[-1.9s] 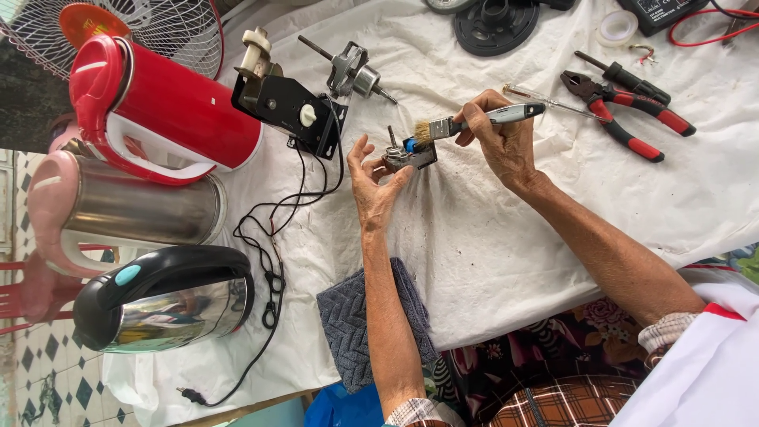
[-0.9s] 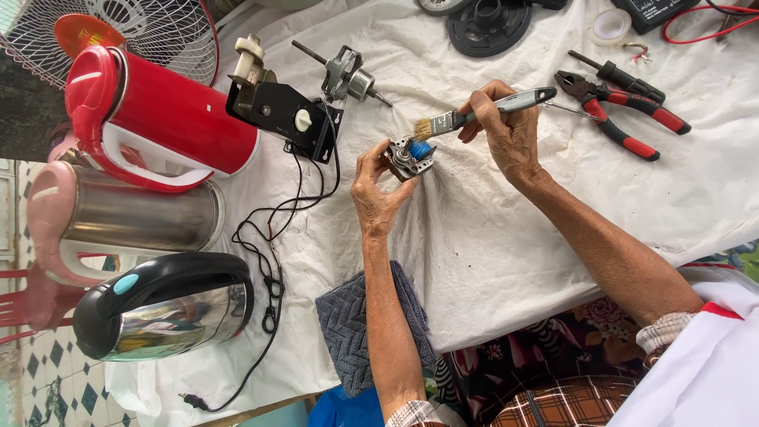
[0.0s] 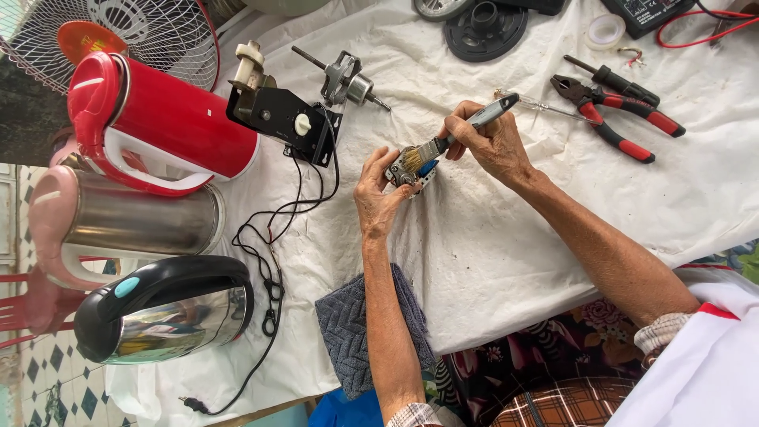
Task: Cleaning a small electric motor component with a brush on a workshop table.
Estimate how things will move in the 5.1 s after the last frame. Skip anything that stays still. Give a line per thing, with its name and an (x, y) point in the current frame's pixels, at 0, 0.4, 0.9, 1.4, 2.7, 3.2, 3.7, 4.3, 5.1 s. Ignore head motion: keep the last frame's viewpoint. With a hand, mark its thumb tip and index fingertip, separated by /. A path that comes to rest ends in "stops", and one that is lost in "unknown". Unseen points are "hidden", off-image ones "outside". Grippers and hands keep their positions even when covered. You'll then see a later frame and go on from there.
paintbrush with grey and black handle: (459, 130) (465, 121) (457, 132) (479, 111) (466, 116) (461, 126) (444, 152) (439, 158) (465, 123)
right hand: (441, 115)/(442, 133) (454, 100)/(449, 118) (439, 118)/(444, 129) (468, 92)/(462, 113) (466, 93)/(462, 112) (442, 116)/(442, 129) (425, 147)/(432, 158) (424, 145)/(430, 155) (441, 111)/(445, 125)

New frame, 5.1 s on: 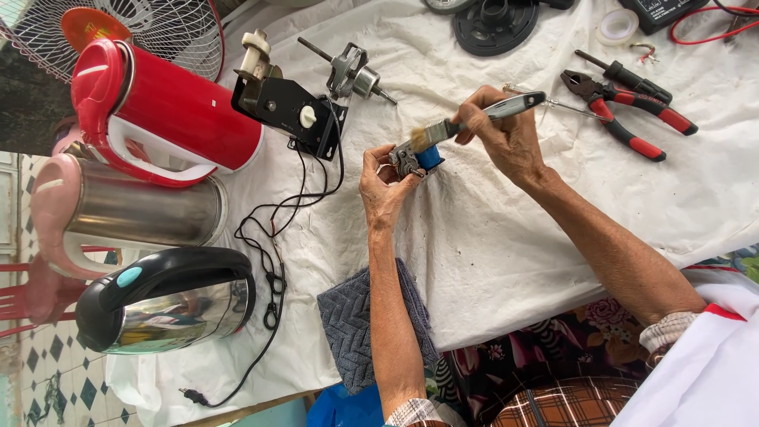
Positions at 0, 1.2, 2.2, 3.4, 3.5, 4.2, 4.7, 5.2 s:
paintbrush with grey and black handle: (474, 121) (470, 123) (450, 144) (477, 119) (479, 117) (475, 119) stops
left hand: (424, 173)/(394, 148) (422, 167)/(394, 142) (423, 174)/(389, 142) (406, 163)/(383, 148) stops
right hand: (451, 108)/(454, 122) (452, 109)/(454, 121) (435, 138)/(439, 142) (461, 101)/(460, 122) (463, 99)/(461, 119) (453, 109)/(455, 119) (455, 113)/(455, 126) (451, 114)/(451, 126)

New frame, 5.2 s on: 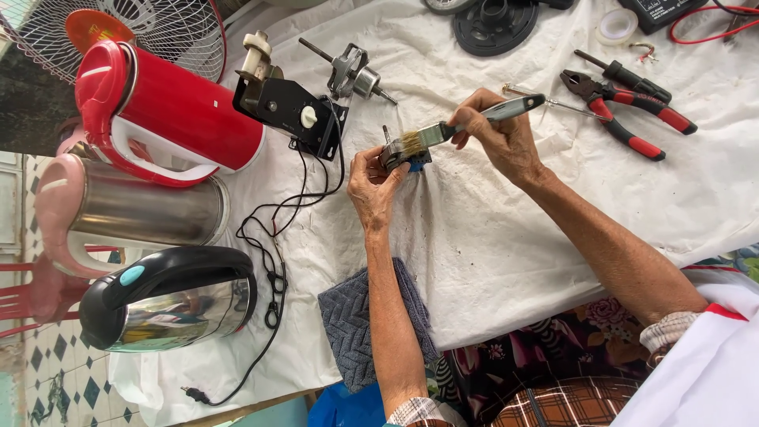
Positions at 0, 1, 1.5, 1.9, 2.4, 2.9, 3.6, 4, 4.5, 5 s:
paintbrush with grey and black handle: (470, 123) (424, 180) (424, 179) (461, 126) (479, 121) (470, 128) (466, 130) (469, 126) (470, 128) (461, 135)
right hand: (449, 115)/(450, 126) (424, 191)/(411, 192) (420, 190)/(408, 190) (438, 132)/(437, 131) (453, 112)/(451, 121) (447, 115)/(456, 130) (446, 117)/(454, 134) (446, 116)/(452, 133) (450, 114)/(455, 133) (443, 119)/(448, 135)

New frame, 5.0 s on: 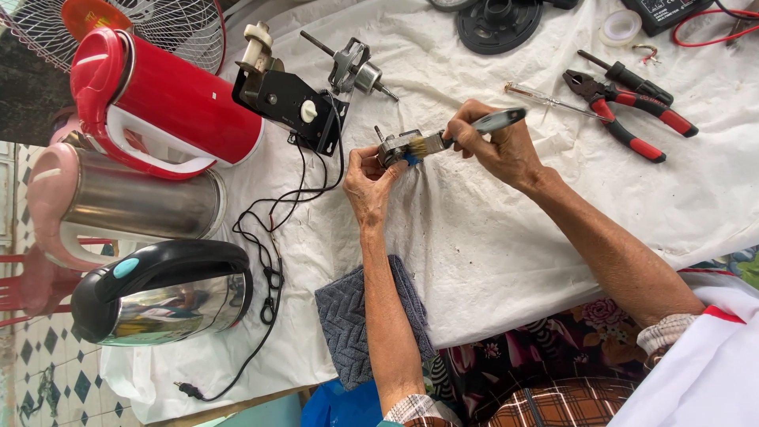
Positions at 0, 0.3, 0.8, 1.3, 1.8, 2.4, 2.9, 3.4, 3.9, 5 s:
paintbrush with grey and black handle: (464, 133) (461, 133) (469, 127) (470, 127) (468, 125) (469, 116) (480, 107) (462, 129) (466, 129) (448, 155)
left hand: (407, 160)/(380, 150) (409, 162)/(381, 150) (402, 167)/(378, 146) (410, 167)/(384, 146) (414, 170)/(380, 140) (410, 178)/(390, 141) (418, 173)/(392, 139) stops
right hand: (446, 117)/(450, 133) (441, 121)/(446, 138) (448, 114)/(454, 129) (448, 112)/(454, 128) (449, 111)/(453, 123) (444, 121)/(451, 114) (456, 111)/(457, 112) (441, 129)/(446, 128) (441, 132)/(447, 131) (431, 150)/(434, 149)

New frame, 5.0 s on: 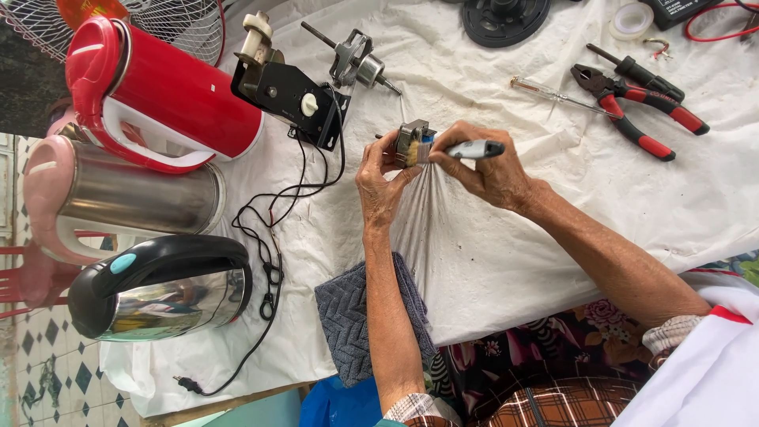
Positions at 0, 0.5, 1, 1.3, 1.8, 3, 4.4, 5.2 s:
paintbrush with grey and black handle: (452, 151) (454, 146) (468, 128) (465, 124) (468, 123) (475, 116) (451, 147) (475, 120)
right hand: (434, 145)/(437, 145) (432, 145)/(436, 143) (442, 129)/(448, 128) (447, 119)/(451, 124) (447, 118)/(453, 121) (454, 112)/(458, 114) (434, 150)/(434, 149) (455, 117)/(454, 117)

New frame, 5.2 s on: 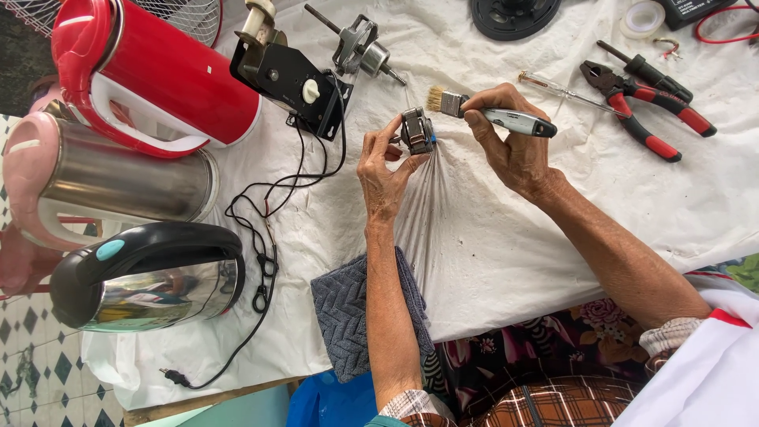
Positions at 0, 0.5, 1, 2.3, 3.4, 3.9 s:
paintbrush with grey and black handle: (489, 114) (485, 114) (467, 131) (463, 144) (488, 124) (493, 117)
right hand: (469, 109)/(467, 109) (464, 108)/(465, 107) (447, 133)/(446, 130) (442, 142)/(444, 143) (465, 121)/(466, 120) (466, 114)/(465, 116)

